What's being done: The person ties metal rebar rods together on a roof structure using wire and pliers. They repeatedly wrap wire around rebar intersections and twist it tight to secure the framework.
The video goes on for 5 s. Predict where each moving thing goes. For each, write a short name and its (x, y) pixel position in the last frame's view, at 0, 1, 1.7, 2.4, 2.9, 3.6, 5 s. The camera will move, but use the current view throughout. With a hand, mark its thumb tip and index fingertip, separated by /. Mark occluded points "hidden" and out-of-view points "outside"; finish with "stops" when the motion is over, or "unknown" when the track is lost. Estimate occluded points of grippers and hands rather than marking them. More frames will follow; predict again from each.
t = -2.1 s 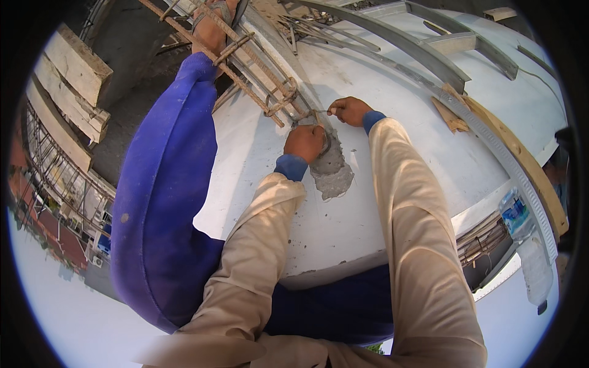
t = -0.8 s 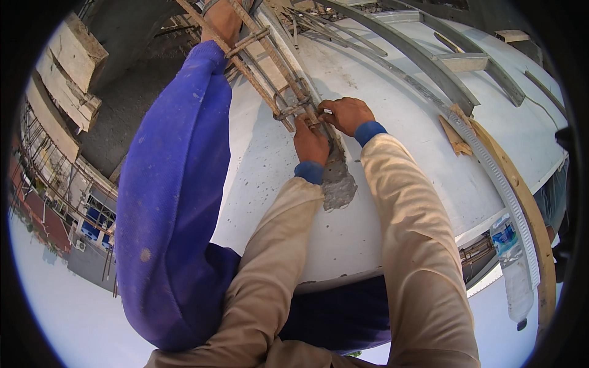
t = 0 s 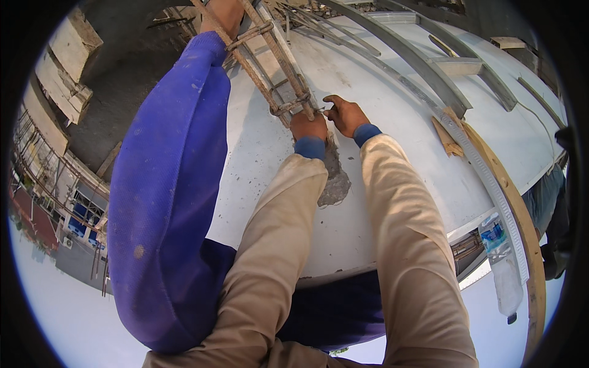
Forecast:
metal tying pliers: hidden hidden (377, 230) (399, 255) (416, 156) (351, 101) (343, 103)
left hand: (319, 113)/(317, 114) (306, 114)/(302, 120) (276, 170)/(274, 160) (307, 180)/(305, 172) (340, 134)/(321, 127) (333, 143)/(317, 132) (328, 130)/(319, 124)
right hand: (329, 111)/(328, 110) (391, 130)/(389, 122) (360, 241)/(366, 237) (390, 261)/(384, 258) (434, 192)/(433, 158) (371, 113)/(356, 96) (363, 100)/(340, 96)

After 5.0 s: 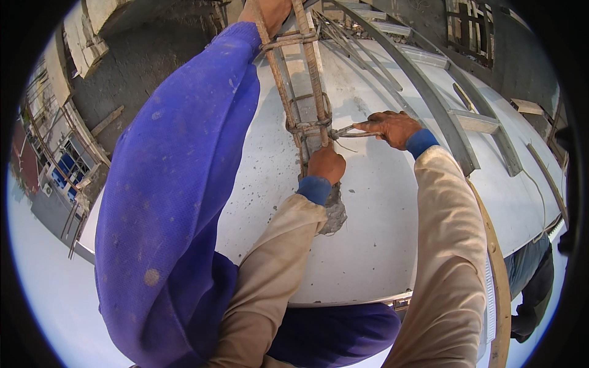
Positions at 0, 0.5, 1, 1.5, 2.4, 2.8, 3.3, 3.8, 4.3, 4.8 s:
metal tying pliers: (357, 132) (364, 146) (363, 132) (362, 147) (363, 144) (372, 138) (371, 139) (372, 142) stops
left hand: (335, 155)/(327, 147) (336, 158)/(329, 147) (340, 159)/(332, 150) (335, 158)/(330, 151) (349, 128)/(348, 127) (349, 124)/(355, 124) (358, 126)/(362, 126) (365, 128)/(366, 129) (366, 130)/(366, 130) (360, 133)/(362, 133)
right hand: (378, 135)/(356, 124) (368, 164)/(380, 162) (378, 136)/(379, 119) (375, 155)/(387, 151) (370, 156)/(389, 165) (391, 143)/(396, 137) (393, 139)/(392, 125) (392, 149)/(391, 135) (394, 160)/(390, 151) (385, 149)/(386, 142)

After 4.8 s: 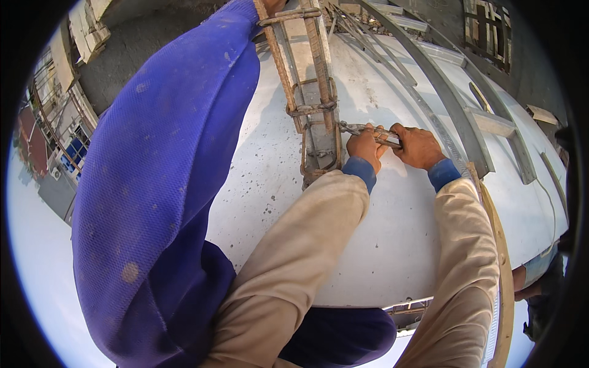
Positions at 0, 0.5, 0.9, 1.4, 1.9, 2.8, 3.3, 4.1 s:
metal tying pliers: (377, 135) (407, 135) (417, 234) outside (334, 282) hidden hidden hidden
left hand: (369, 124)/(372, 124) (396, 111)/(396, 111) (424, 183)/(415, 171) (180, 288)/(193, 277) (326, 250)/(325, 209) (312, 269)/(307, 249) (324, 271)/(315, 248) (308, 172)/(310, 145)
right hand: (395, 143)/(397, 135) (412, 166)/(420, 162) (400, 267)/(388, 238) outside/(365, 366) (325, 282)/(328, 279) (382, 355)/(386, 343) outside/(385, 363) (440, 259)/(435, 257)

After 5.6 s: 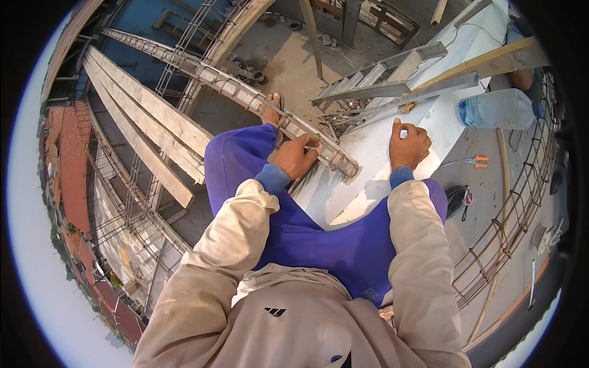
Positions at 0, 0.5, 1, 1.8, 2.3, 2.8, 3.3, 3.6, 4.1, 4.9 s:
left hand: (317, 153)/(314, 142) (288, 233)/(292, 217) (280, 210)/(286, 198) (335, 198)/(336, 193) (341, 191)/(341, 187) (323, 210)/(323, 200) outside outside outside (311, 209)/(315, 197)
right hand: (397, 122)/(402, 129) (392, 155)/(385, 159) (460, 237)/(449, 223) (387, 253)/(383, 253) (394, 252)/(391, 253) (373, 257)/(374, 256) (367, 254)/(368, 254) (363, 250)/(365, 249) (363, 249)/(364, 249) (382, 259)/(365, 253)

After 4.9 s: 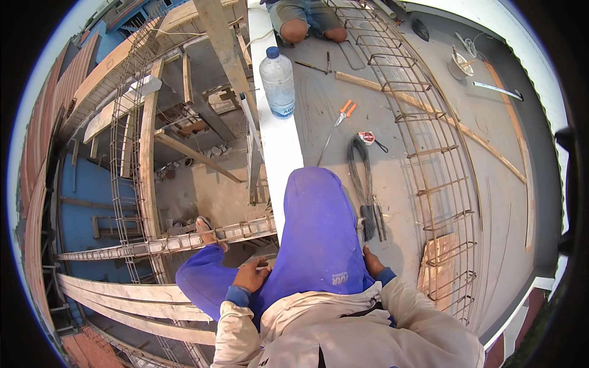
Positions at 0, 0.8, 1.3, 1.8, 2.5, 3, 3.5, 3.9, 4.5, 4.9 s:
left hand: (265, 267)/(262, 259) (253, 259)/(251, 255) (183, 274)/(178, 271) (184, 271)/(181, 269) (186, 266)/(186, 266) (263, 262)/(258, 256) (285, 258)/(284, 254) (293, 245)/(294, 244) (295, 243)/(296, 242) (291, 252)/(290, 249)
right hand: (364, 244)/(352, 255) (261, 236)/(263, 231) (262, 234)/(263, 228) (263, 232)/(266, 226) (264, 233)/(267, 227) (266, 232)/(268, 225) (269, 229)/(271, 222) (261, 215)/(261, 212) (368, 237)/(370, 242) (372, 242)/(373, 250)

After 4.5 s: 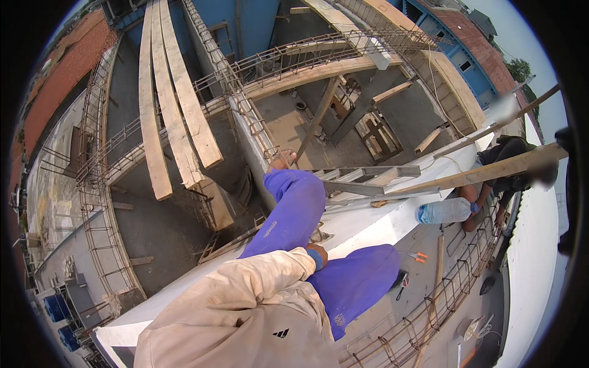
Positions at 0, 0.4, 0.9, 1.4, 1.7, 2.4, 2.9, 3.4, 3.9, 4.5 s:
left hand: (321, 261)/(318, 260) (311, 260)/(309, 257) (307, 257)/(304, 251) (305, 253)/(303, 247) (298, 252)/(295, 246) (301, 251)/(300, 245) (305, 198)/(307, 194) (292, 179)/(291, 174) (290, 176)/(288, 172) (288, 177)/(286, 173)
right hand: (331, 314)/(324, 317) (329, 320)/(319, 322) (329, 316)/(314, 319) (394, 241)/(388, 236) (307, 238)/(309, 236) (307, 232)/(309, 233) stops

